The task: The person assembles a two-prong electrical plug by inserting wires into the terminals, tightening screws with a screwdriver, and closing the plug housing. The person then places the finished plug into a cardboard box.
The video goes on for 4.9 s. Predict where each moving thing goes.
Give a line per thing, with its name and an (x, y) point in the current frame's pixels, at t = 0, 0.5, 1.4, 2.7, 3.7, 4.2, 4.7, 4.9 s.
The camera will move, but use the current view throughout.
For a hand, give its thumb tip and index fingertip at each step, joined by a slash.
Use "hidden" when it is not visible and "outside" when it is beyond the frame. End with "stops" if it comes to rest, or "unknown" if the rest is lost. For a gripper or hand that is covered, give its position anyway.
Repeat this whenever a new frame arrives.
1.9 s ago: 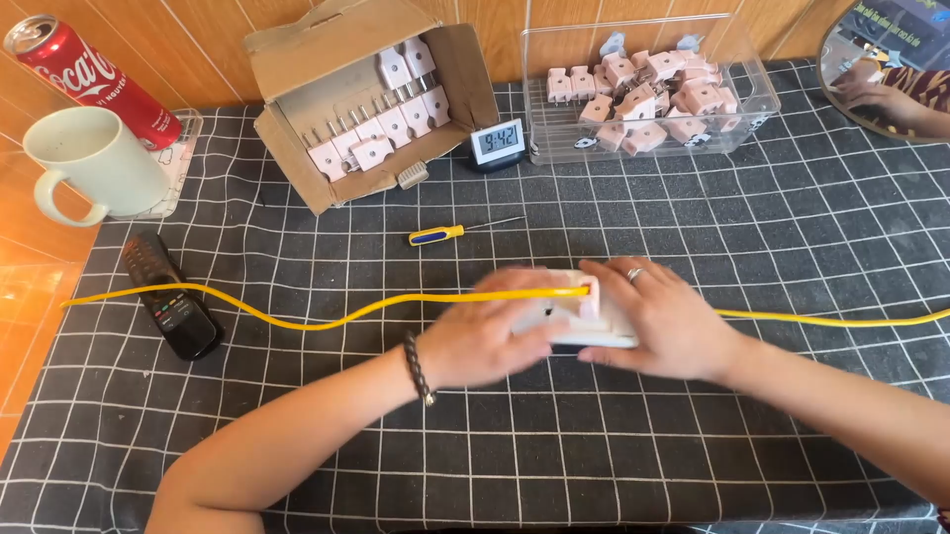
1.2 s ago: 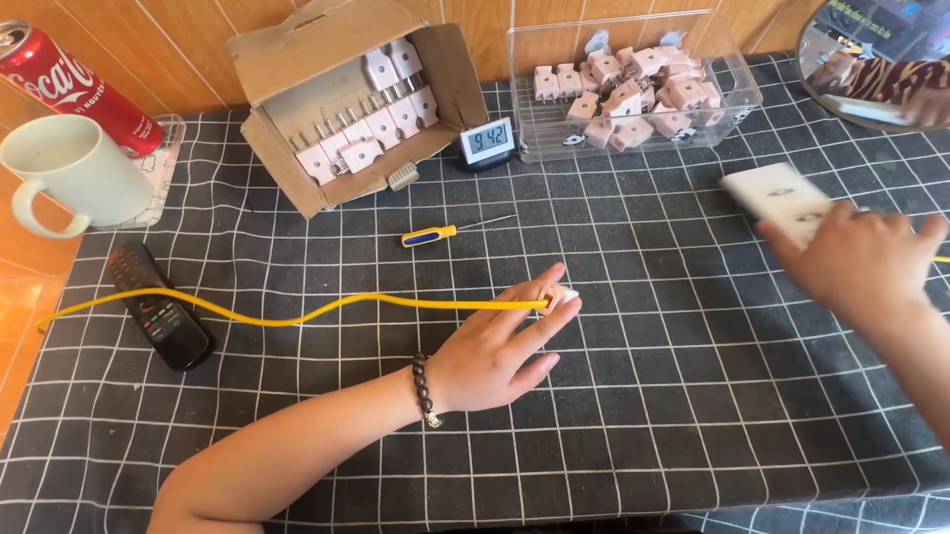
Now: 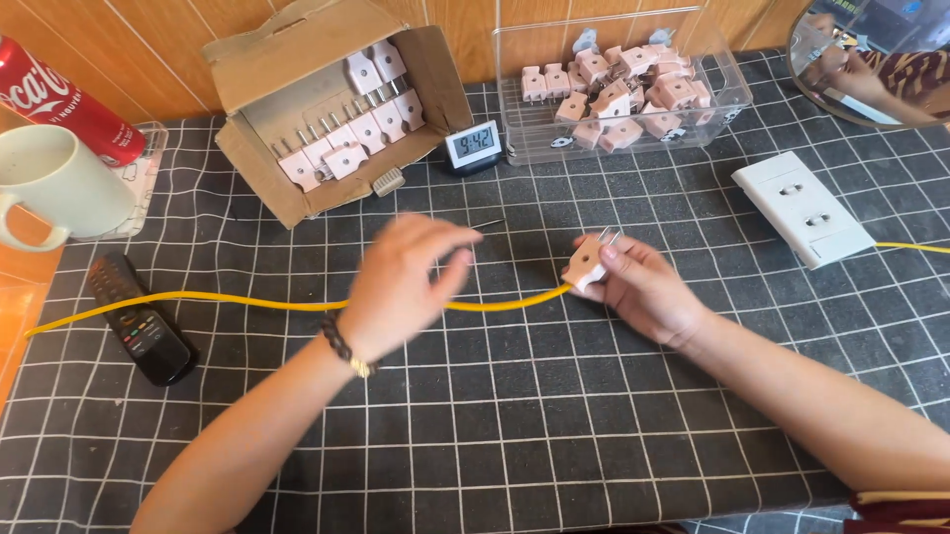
yellow and blue screwdriver: (448, 232) (456, 231) (504, 276) (492, 277) stops
left hand: (461, 258)/(480, 242) (440, 238)/(454, 209) (493, 290)/(516, 286) (471, 265)/(489, 263) (483, 280)/(492, 236) (479, 275)/(490, 251) (490, 286)/(497, 245) (482, 272)/(495, 260)
right hand: (600, 247)/(575, 243) (593, 259)/(562, 230) (600, 257)/(566, 233) (585, 264)/(581, 241) (582, 263)/(581, 238) stops

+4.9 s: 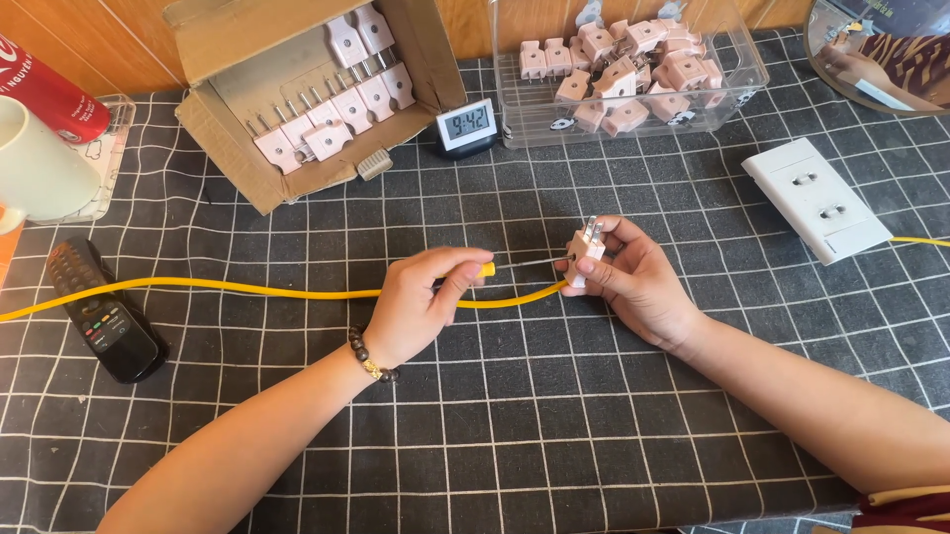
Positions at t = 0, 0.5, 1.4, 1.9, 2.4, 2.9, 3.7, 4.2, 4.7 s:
yellow cable with stripped end: (282, 292) (285, 290) (290, 292) (290, 291) (293, 291) (306, 299) (302, 296) stops
yellow and blue screwdriver: (485, 268) (486, 274) (489, 270) (491, 271) (490, 273) (502, 302) (508, 323) (509, 321) (497, 276)
pink plug housing, base half: (583, 258) (582, 259) (587, 253) (587, 253) (588, 254) (590, 260) (649, 208) (652, 217) (652, 217)
pink plug housing, cover half: hidden hidden hidden hidden hidden (598, 267) (630, 206) (625, 211) (620, 216)
metal plug prong: hidden hidden hidden hidden hidden hidden (584, 228) (587, 226) (593, 247)
left hand: (474, 265)/(489, 252) (469, 266)/(486, 254) (480, 276)/(493, 239) (481, 281)/(499, 253) (484, 277)/(493, 250) (506, 308)/(516, 281) (499, 320)/(512, 302) (499, 318)/(512, 299) (493, 284)/(504, 264)
right hand: (577, 261)/(581, 232) (578, 263)/(582, 234) (579, 259)/(584, 232) (579, 257)/(583, 232) (579, 259)/(583, 234) (591, 239)/(573, 235) (611, 216)/(616, 193) (604, 233)/(584, 237) (596, 240)/(592, 241)

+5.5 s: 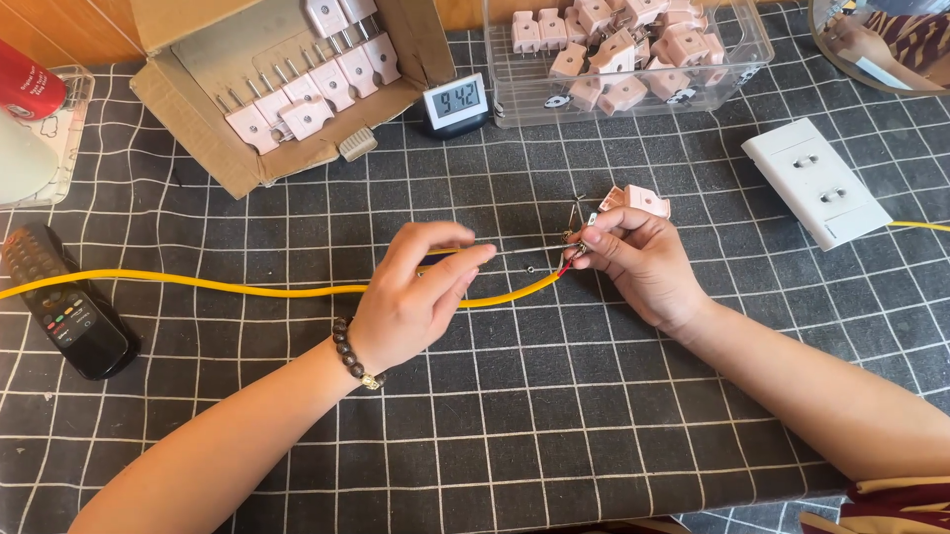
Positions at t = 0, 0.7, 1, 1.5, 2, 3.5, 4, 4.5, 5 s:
yellow and blue screwdriver: (478, 252) (473, 262) (473, 269) (495, 320) (494, 322) (479, 258) (476, 256) (474, 259) (491, 315)
metal plug prong: (585, 237) (574, 241) (574, 243) (579, 240) (573, 226) (568, 218) stops
metal plug prong: (572, 223) (567, 228) (566, 228) (565, 231) hidden (583, 238) stops
left hand: (469, 265)/(491, 253) (471, 266)/(483, 241) (459, 263)/(475, 249) (491, 318)/(497, 301) (492, 314)/(499, 302) (464, 263)/(482, 247) (468, 262)/(484, 228) (466, 266)/(479, 244) (492, 319)/(494, 296)
right hand: (587, 230)/(586, 231) (574, 240)/(577, 237) (575, 240)/(576, 236) (584, 241)/(580, 239) (572, 232)/(569, 205) (586, 234)/(580, 237) stops

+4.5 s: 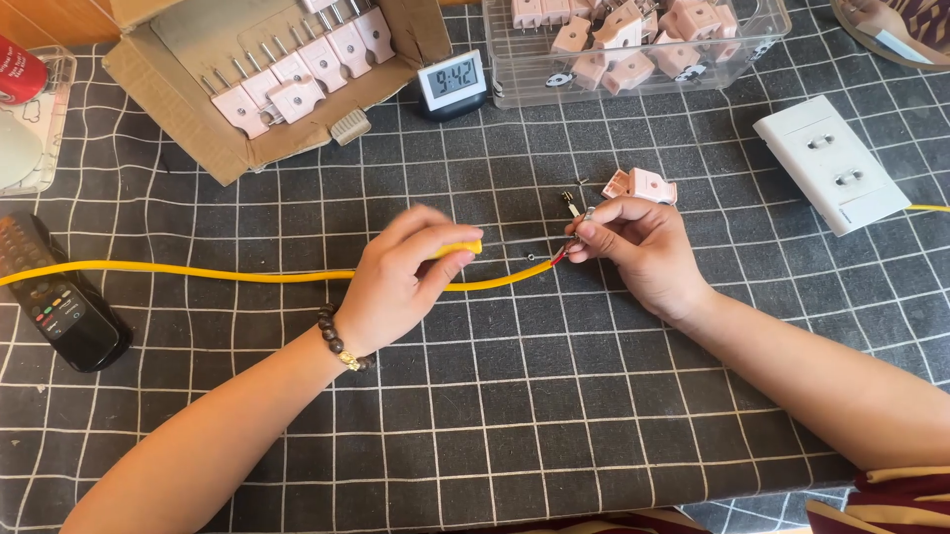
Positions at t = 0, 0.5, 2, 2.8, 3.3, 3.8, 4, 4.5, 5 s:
yellow cable with stripped end: (282, 277) (283, 280) (284, 274) (257, 182) stops
yellow and blue screwdriver: (473, 246) (492, 304) (483, 298) (498, 369) (489, 350) (493, 347) (490, 346) (505, 254) (509, 272)
pink plug housing, base half: (652, 185) (652, 185) (652, 185) (652, 185) (652, 185) (644, 175) (629, 191) (584, 239) (589, 240)
metal plug prong: (582, 227) (585, 230) (582, 234) (534, 360) (542, 312) (528, 317) (537, 296) (561, 235) (564, 255)
left hand: (466, 254)/(479, 231) (493, 308)/(495, 284) (474, 287)/(484, 277) (516, 333)/(541, 327) (517, 332)/(536, 315) (510, 326)/(515, 326) (509, 317)/(524, 321) (547, 242)/(559, 227) (539, 257)/(561, 247)
right hand: (581, 225)/(578, 228) (584, 225)/(579, 221) (589, 227)/(587, 235) (532, 357)/(525, 352) (568, 259)/(566, 237) (638, 192)/(642, 159) (598, 195)/(579, 185) (572, 243)/(549, 251) (563, 245)/(574, 272)

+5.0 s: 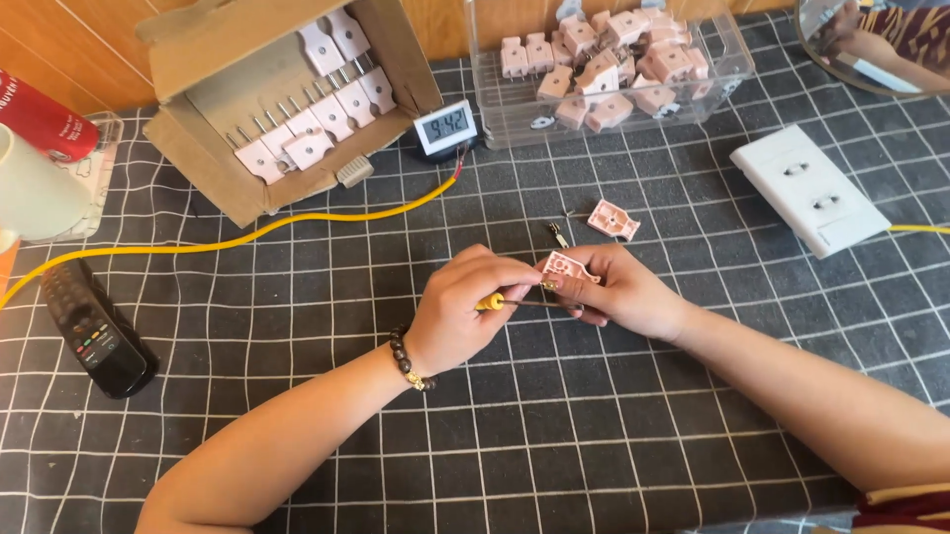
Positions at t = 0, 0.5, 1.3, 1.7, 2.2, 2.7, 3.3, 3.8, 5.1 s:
yellow and blue screwdriver: (494, 301) (499, 298) (505, 300) (506, 300) (481, 256) (518, 256) (514, 260) (522, 262) (491, 256)
pink plug housing, base half: (568, 270) (567, 285) (568, 283) (567, 284) (607, 231) (618, 225) (611, 228) stops
metal plug prong: (545, 285) (548, 281) (553, 283) (549, 280) (594, 220) (603, 213) (595, 217) stops
left hand: (523, 286)/(540, 277) (527, 278)/(541, 279) (525, 275)/(540, 277) (520, 275)/(534, 281) (506, 259)/(516, 219) (510, 265)/(525, 243) (509, 266)/(522, 253) (523, 273)/(531, 272) (489, 244)/(493, 230)
right hand: (545, 275)/(557, 300) (540, 303)/(548, 310) (542, 299)/(555, 316) (544, 293)/(559, 321) (587, 228)/(582, 236) (598, 221)/(590, 218) (592, 226)/(588, 225) (594, 235)/(597, 244) (591, 229)/(587, 227)

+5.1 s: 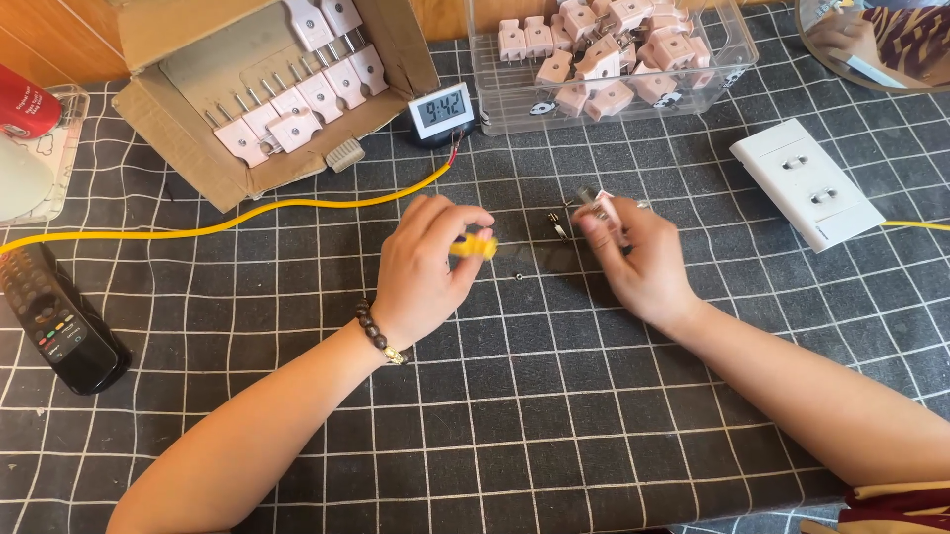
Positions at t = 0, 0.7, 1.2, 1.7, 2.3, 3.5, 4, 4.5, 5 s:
yellow and blue screwdriver: (484, 248) (507, 329) (508, 333) (502, 336) (462, 329) (480, 335) (476, 323) (479, 286) (489, 297)
pink plug housing, base half: (601, 218) (593, 222) (591, 226) (576, 248) (563, 265) (560, 280) (562, 279) (552, 267) (547, 286)
metal plug prong: (557, 225) hidden hidden hidden (533, 265) (538, 276) (538, 277) (535, 257) (529, 279)
metal plug prong: (591, 205) (589, 207) (585, 212) (566, 229) (549, 246) (541, 264) (549, 263) (547, 246) (540, 266)
left hand: (481, 235)/(487, 220) (527, 307)/(543, 268) (521, 293)/(531, 281) (522, 286)/(537, 280) (506, 266)/(524, 260) (515, 274)/(537, 275) (508, 264)/(530, 260) (528, 261)/(535, 248) (529, 273)/(530, 262)
right hand: (587, 220)/(582, 219) (576, 216)/(562, 235) (571, 219)/(559, 254) (565, 238)/(544, 268) (556, 254)/(547, 284) (552, 272)/(551, 308) (549, 280)/(544, 304) (541, 269)/(525, 281) (539, 284)/(518, 300)

